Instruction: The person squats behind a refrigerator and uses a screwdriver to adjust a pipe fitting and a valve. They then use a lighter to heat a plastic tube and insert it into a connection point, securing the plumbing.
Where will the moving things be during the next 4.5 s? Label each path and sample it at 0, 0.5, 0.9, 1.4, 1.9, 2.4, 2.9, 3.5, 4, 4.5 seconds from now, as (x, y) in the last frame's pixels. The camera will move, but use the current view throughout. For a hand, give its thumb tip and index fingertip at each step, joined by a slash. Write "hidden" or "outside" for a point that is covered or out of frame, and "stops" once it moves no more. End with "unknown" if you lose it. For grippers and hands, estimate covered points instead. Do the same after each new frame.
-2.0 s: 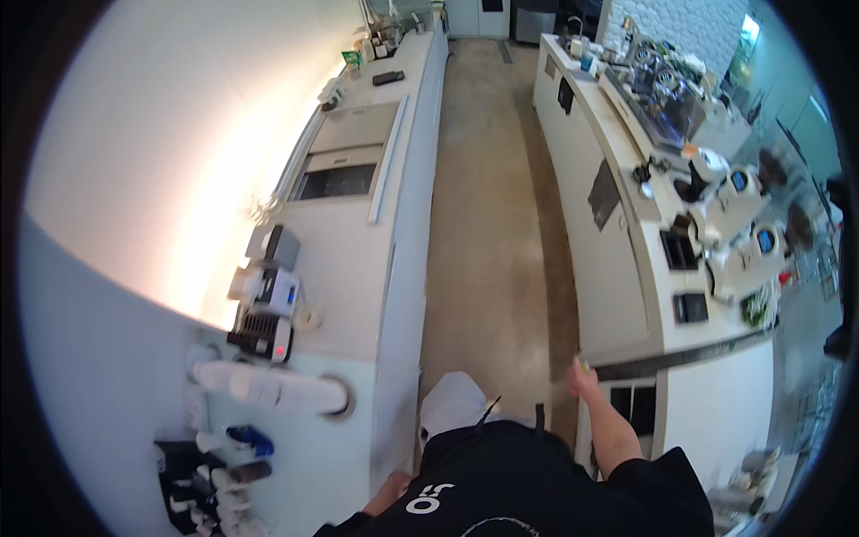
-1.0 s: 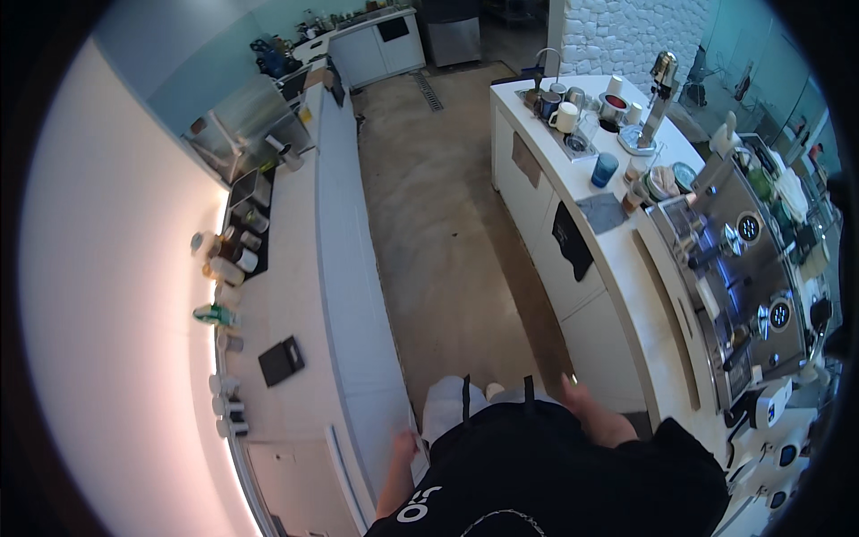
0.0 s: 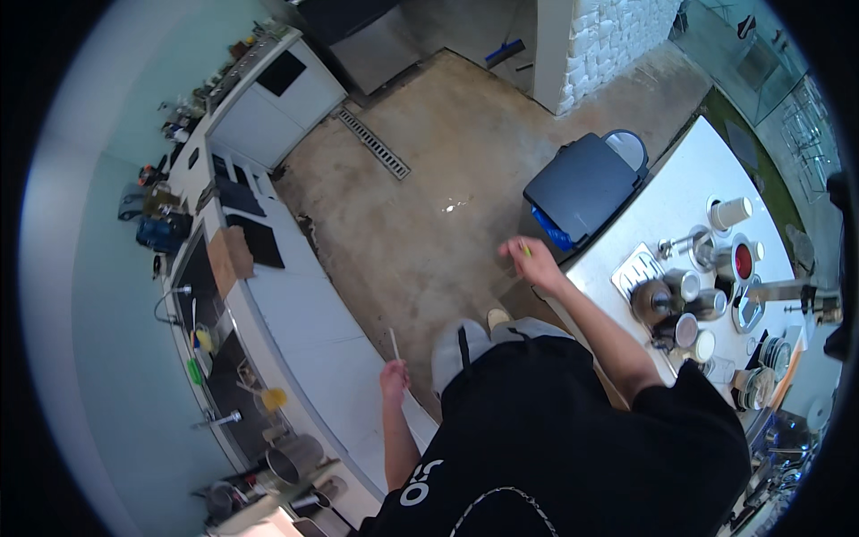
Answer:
green lighter: (525, 248) (530, 98) (523, 35) (501, 2) outside outside outside outside outside outside
thin translucent plastic tube: (395, 349) (366, 225) (366, 54) (396, 6) outside outside outside outside outside outside
left hand: (399, 361)/(403, 362) (365, 226)/(372, 232) (367, 57)/(371, 62) (392, 44)/(392, 46) outside outside outside outside outside outside
right hand: (509, 247)/(504, 256) (524, 87)/(514, 99) (517, 29)/(509, 39) outside/(496, 8) (508, 21)/(509, 27) outside outside outside outside outside

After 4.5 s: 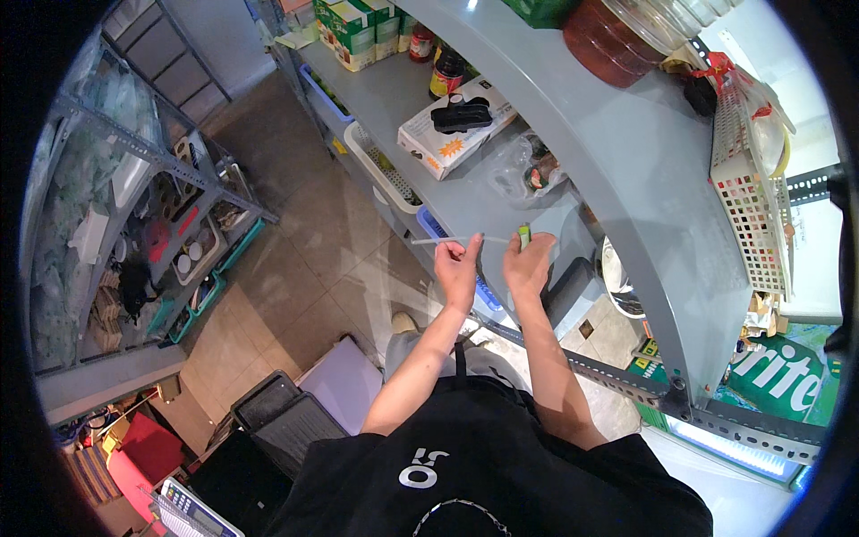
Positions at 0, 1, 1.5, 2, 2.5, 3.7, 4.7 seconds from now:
white squeegee with metal handle: outside outside outside outside outside (528, 531) (484, 433)
left hand: (477, 238)/(462, 252) (498, 472)/(502, 464) (614, 455)/(612, 454) outside outside (560, 522)/(552, 526) (511, 489)/(519, 492)
right hand: (517, 236)/(538, 237) (475, 375)/(476, 371) (457, 392)/(465, 386) (532, 511)/(537, 502) (546, 512)/(552, 502) outside (523, 436)/(528, 425)

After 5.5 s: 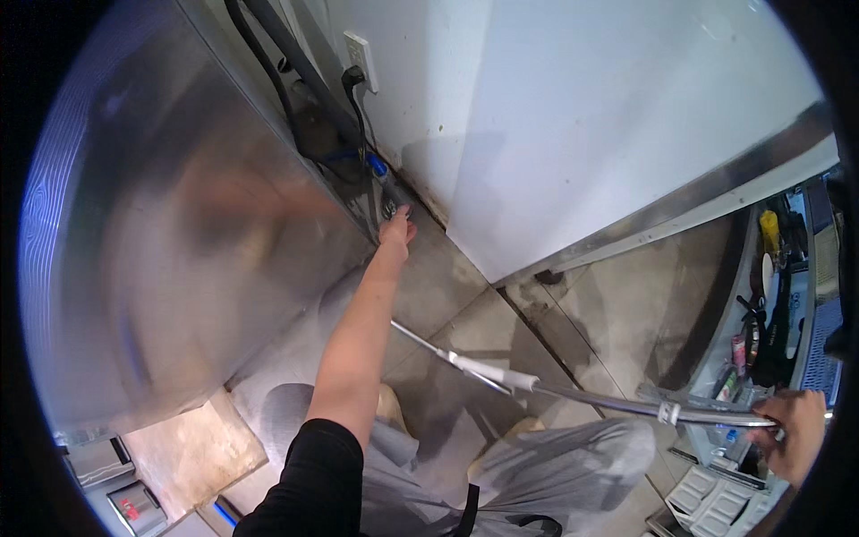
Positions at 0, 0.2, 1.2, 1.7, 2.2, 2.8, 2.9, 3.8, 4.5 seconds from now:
white squeegee with metal handle: (584, 396) (576, 406) (546, 441) (552, 437) (525, 403) (555, 404) (539, 392) (427, 312) (503, 353)
round metal drain strainer: (389, 209) (391, 207) (416, 226) (429, 235) (429, 235) (471, 286) (480, 297) stops
left hand: (405, 208)/(406, 220) (402, 190)/(410, 204) (400, 189)/(395, 210) (406, 189)/(397, 203) (405, 190)/(385, 200) (409, 188)/(390, 201) (409, 187)/(393, 201) (408, 185)/(397, 194) (408, 182)/(399, 188)

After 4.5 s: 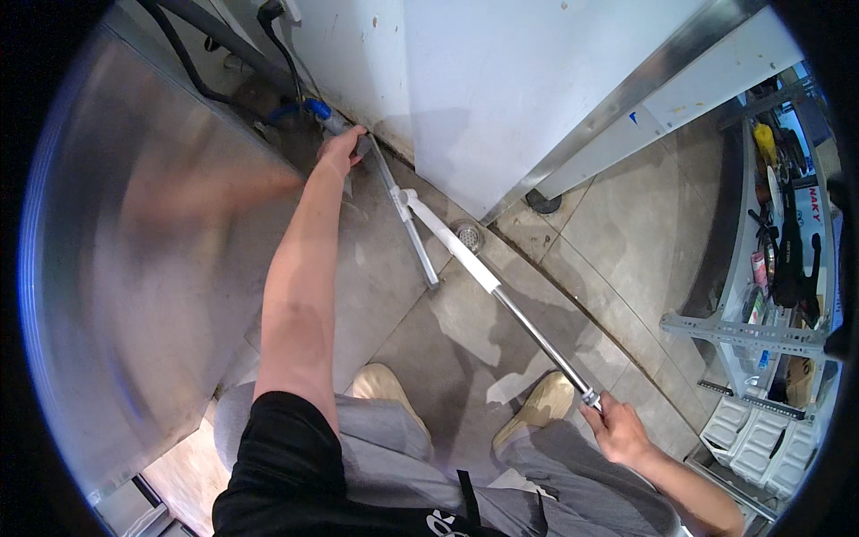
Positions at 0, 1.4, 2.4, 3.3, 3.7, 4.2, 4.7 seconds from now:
white squeegee with metal handle: (507, 301) (412, 327) (405, 310) (509, 427) (550, 347) (505, 403) (497, 344)
round metal drain strainer: (467, 238) (467, 238) (467, 238) (467, 238) (462, 242) (413, 310) (405, 334)
right hand: (585, 408)/(602, 412) (472, 441)/(472, 479) (459, 424)/(454, 461) outside (610, 483)/(622, 492) (577, 521)/(588, 530) (559, 465)/(572, 469)

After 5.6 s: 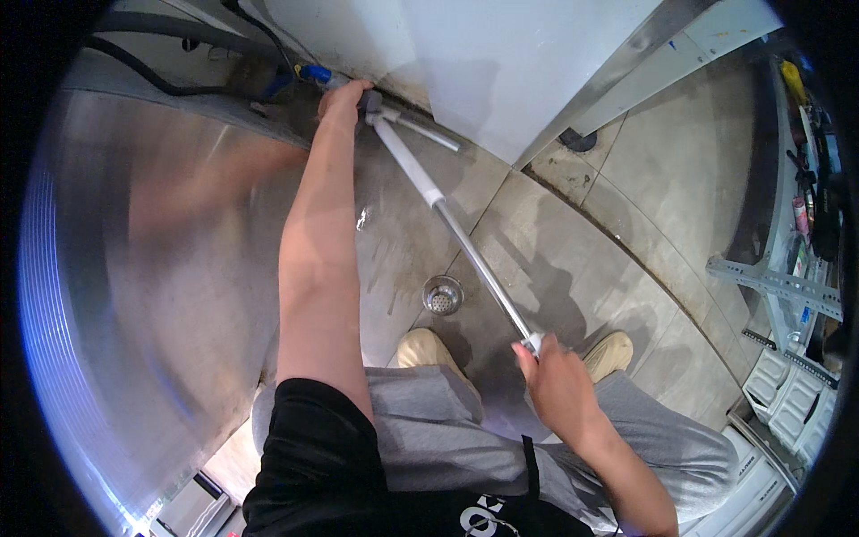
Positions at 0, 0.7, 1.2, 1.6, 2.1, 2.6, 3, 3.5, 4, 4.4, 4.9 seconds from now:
white squeegee with metal handle: (456, 228) (652, 344) (591, 359) (585, 347) (589, 344) (598, 333) (614, 335) (635, 328) (641, 248) stops
round metal drain strainer: (443, 295) (443, 295) (443, 295) (443, 295) (443, 295) (443, 295) (443, 295) (446, 286) (403, 167) (379, 143) (384, 146)
grey drain pipe with blue hose: (340, 83) (339, 97) (325, 103) (332, 115) (341, 130) (339, 105) (348, 106) (348, 106) (347, 107) (347, 111) (342, 106)
left hand: (369, 82)/(356, 92) (366, 99)/(354, 109) (345, 104)/(339, 110) (332, 90)/(330, 101) (341, 103)/(331, 115) (359, 102)/(358, 122) (435, 195)/(413, 189) (439, 307)/(447, 285) (408, 176)/(394, 155) (396, 147)/(363, 138) (388, 147)/(364, 136)
right hand: (519, 355)/(546, 357) (713, 439)/(736, 448) (628, 425)/(638, 425) (625, 413)/(634, 413) (625, 408)/(635, 399) (619, 390)/(629, 376) (633, 388)/(636, 383) (645, 380)/(652, 377) (381, 126)/(399, 99) (363, 130)/(383, 119) (356, 129)/(378, 117)

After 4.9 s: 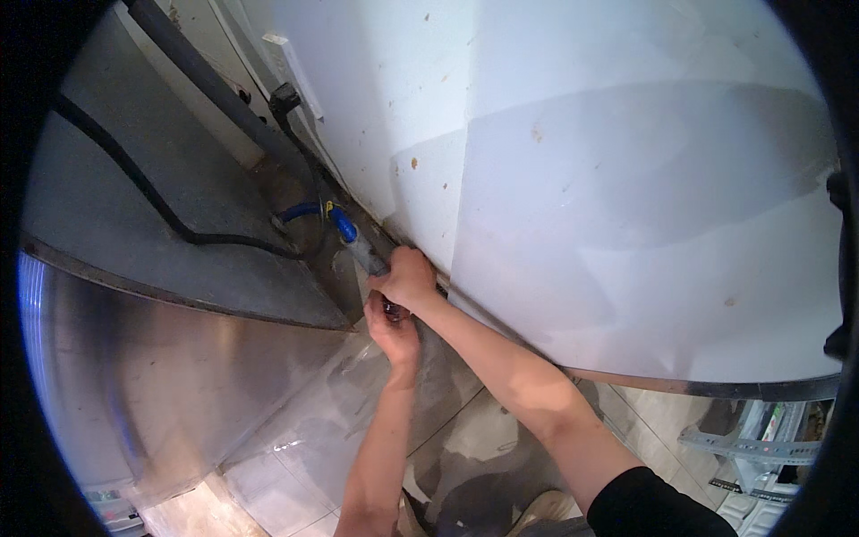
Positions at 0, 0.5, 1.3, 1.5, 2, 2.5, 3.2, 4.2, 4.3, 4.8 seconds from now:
left hand: (397, 304)/(378, 287) (371, 288)/(368, 279) (363, 284)/(369, 277) (377, 286)/(374, 279) (413, 313)/(380, 286) (410, 307)/(386, 281) (392, 298)/(377, 281) (558, 426)/(547, 393) (602, 450)/(594, 408) (601, 441)/(618, 397)
right hand: (372, 283)/(395, 274) (373, 288)/(392, 276) (376, 292)/(386, 282) (373, 293)/(382, 284) (380, 286)/(398, 271) (383, 290)/(395, 278) (382, 286)/(392, 276) (564, 423)/(538, 435) (635, 431)/(601, 436) (726, 403)/(726, 401)

